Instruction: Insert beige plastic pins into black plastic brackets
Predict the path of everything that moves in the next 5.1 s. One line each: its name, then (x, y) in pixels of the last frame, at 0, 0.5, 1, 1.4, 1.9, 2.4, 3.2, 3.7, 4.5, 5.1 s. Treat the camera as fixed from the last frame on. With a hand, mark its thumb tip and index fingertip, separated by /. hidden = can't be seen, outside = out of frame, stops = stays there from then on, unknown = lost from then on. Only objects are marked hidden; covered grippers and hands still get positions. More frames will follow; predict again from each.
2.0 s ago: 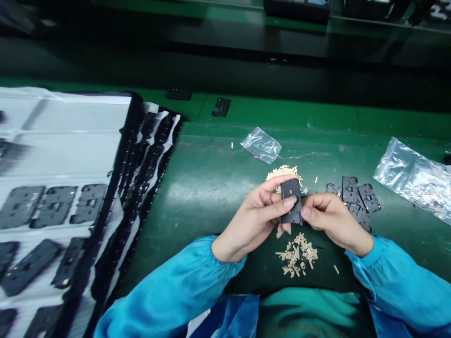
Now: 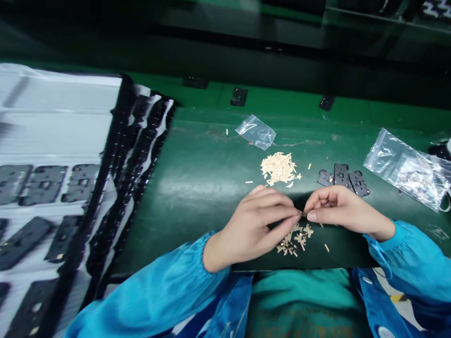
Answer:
small beige and gold insert: (302, 215) (293, 204) (294, 215) (293, 224) (285, 189) (286, 191) (285, 191) (278, 191) (282, 198) (281, 203)
left hand: (297, 220)/(305, 222) (287, 207)/(294, 213) (289, 215)/(294, 221) (289, 225)/(289, 235) (281, 192)/(286, 199) (282, 196)/(287, 202) (280, 194)/(286, 199) (274, 194)/(276, 198) (275, 201)/(279, 207) (274, 206)/(279, 211)
right hand: (303, 226)/(308, 221) (298, 210)/(298, 214) (300, 214)/(301, 218) (301, 220)/(300, 226) (290, 195)/(291, 197) (289, 192)/(290, 201) (293, 184)/(290, 194) (286, 196)/(273, 190) (287, 197)/(288, 206) (286, 202)/(286, 210)

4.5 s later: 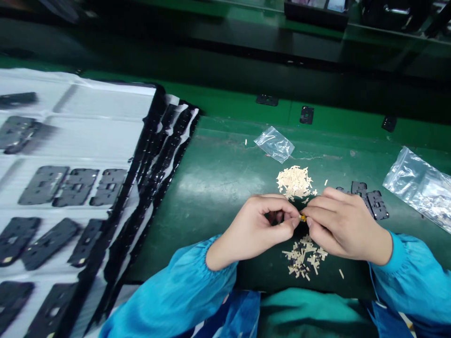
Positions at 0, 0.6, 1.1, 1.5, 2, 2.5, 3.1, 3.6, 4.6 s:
black plastic bracket: (307, 115) (307, 115) (307, 115) (307, 115) (307, 115) (329, 117) (302, 184) (289, 182) (290, 187)
small beige and gold insert: (302, 218) (302, 223) (304, 224) (300, 219) (299, 222) hidden hidden (312, 182) (307, 195)
left hand: (296, 221)/(299, 227) (294, 225)/(299, 232) (293, 226)/(299, 233) (290, 225)/(297, 228) (291, 222)/(298, 222) (298, 204)/(305, 199) (295, 190)/(298, 193) (292, 190)/(282, 187) (291, 194)/(284, 170)
right hand: (309, 218)/(307, 225) (308, 223)/(306, 231) (310, 222)/(309, 233) (313, 197)/(314, 199) (305, 226)/(305, 225) (329, 127)/(338, 105) (313, 191)/(310, 166) (313, 183)/(315, 179) (312, 197)/(311, 202)

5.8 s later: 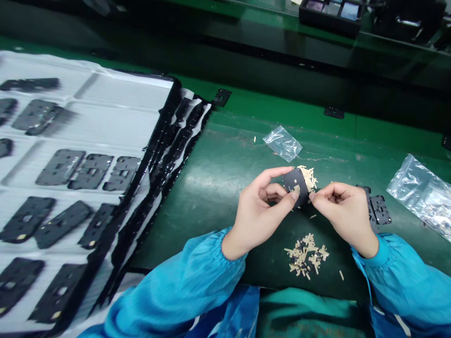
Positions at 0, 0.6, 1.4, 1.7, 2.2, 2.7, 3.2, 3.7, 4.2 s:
black plastic bracket: (296, 188) (297, 187) (301, 188) (303, 191) (319, 191) (313, 192) (340, 121) (366, 129) (366, 129)
left hand: (296, 194)/(293, 170) (299, 194)/(293, 170) (297, 194)/(295, 170) (297, 195)/(295, 170) (301, 197)/(300, 172) (303, 197)/(303, 183) (304, 203)/(307, 193) (321, 257)/(317, 254) (322, 247)/(319, 256)
right hand: (312, 198)/(315, 206) (311, 198)/(317, 206) (299, 213)/(310, 217) (304, 213)/(308, 215) (316, 209)/(311, 216) (301, 209)/(303, 211) (326, 152)/(331, 158) (327, 252)/(326, 248) (328, 252)/(334, 253)

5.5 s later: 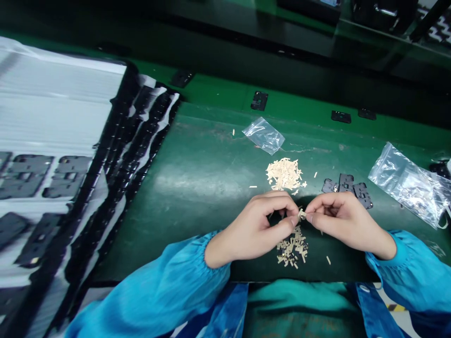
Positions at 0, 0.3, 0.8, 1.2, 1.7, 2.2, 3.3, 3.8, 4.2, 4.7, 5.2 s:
small beige and gold insert: (302, 214) (302, 202) (296, 205) (302, 194) (297, 205) (297, 205) (297, 204) (295, 203) (300, 189) (298, 194) (296, 198)
left hand: (295, 216)/(295, 226) (295, 204)/(295, 203) (292, 207)/(296, 213) (289, 197)/(286, 205) (288, 205)/(291, 213) (288, 204)/(290, 212) (289, 200)/(294, 206) (294, 203)/(297, 203) (289, 201)/(292, 197) (290, 203)/(291, 203) (289, 204)/(299, 198)
right hand: (306, 220)/(304, 224) (310, 207)/(306, 212) (301, 207)/(299, 215) (308, 200)/(304, 205) (302, 206)/(301, 211) (303, 207)/(304, 214) (305, 207)/(301, 214) (297, 208)/(295, 205) (306, 195)/(304, 197) (306, 196)/(305, 200) (301, 203)/(297, 205)

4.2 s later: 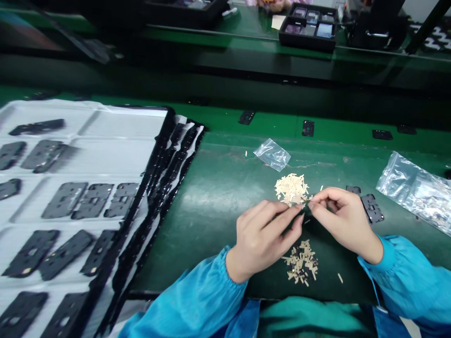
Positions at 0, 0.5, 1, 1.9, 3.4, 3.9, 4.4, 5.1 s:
black plastic bracket: (308, 129) (308, 129) (308, 129) (308, 129) (361, 159) (328, 200) (305, 204) (304, 207)
small beige and gold insert: (307, 203) (304, 208) (303, 212) (302, 215) (380, 152) (333, 173) (322, 209) (317, 216)
left hand: (297, 215)/(299, 211) (297, 217)/(299, 217) (297, 218)/(305, 212) (299, 218)/(302, 223) (350, 162)/(351, 162) (319, 206)/(321, 210) (304, 204)/(307, 207) (304, 207)/(310, 199)
right hand: (313, 208)/(311, 211) (313, 209)/(311, 213) (308, 217)/(304, 219) (305, 215)/(307, 220) (372, 173)/(375, 157) (326, 204)/(330, 176) (324, 210)/(327, 214) (323, 216)/(324, 224)

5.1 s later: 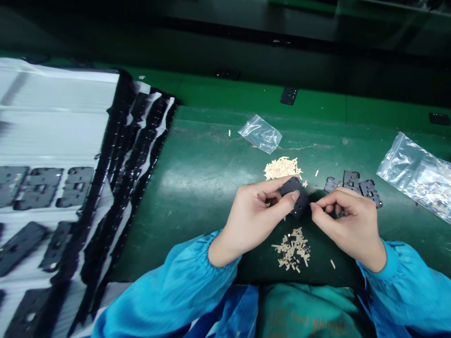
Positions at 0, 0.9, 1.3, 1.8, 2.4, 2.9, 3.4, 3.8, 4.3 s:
right hand: (317, 204)/(318, 214) (316, 208)/(317, 216) (317, 214)/(314, 218) (316, 215)/(314, 220) (320, 212)/(318, 217) (319, 210)/(317, 218) (320, 211)/(318, 220) (318, 214)/(315, 220) (314, 214)/(317, 220)

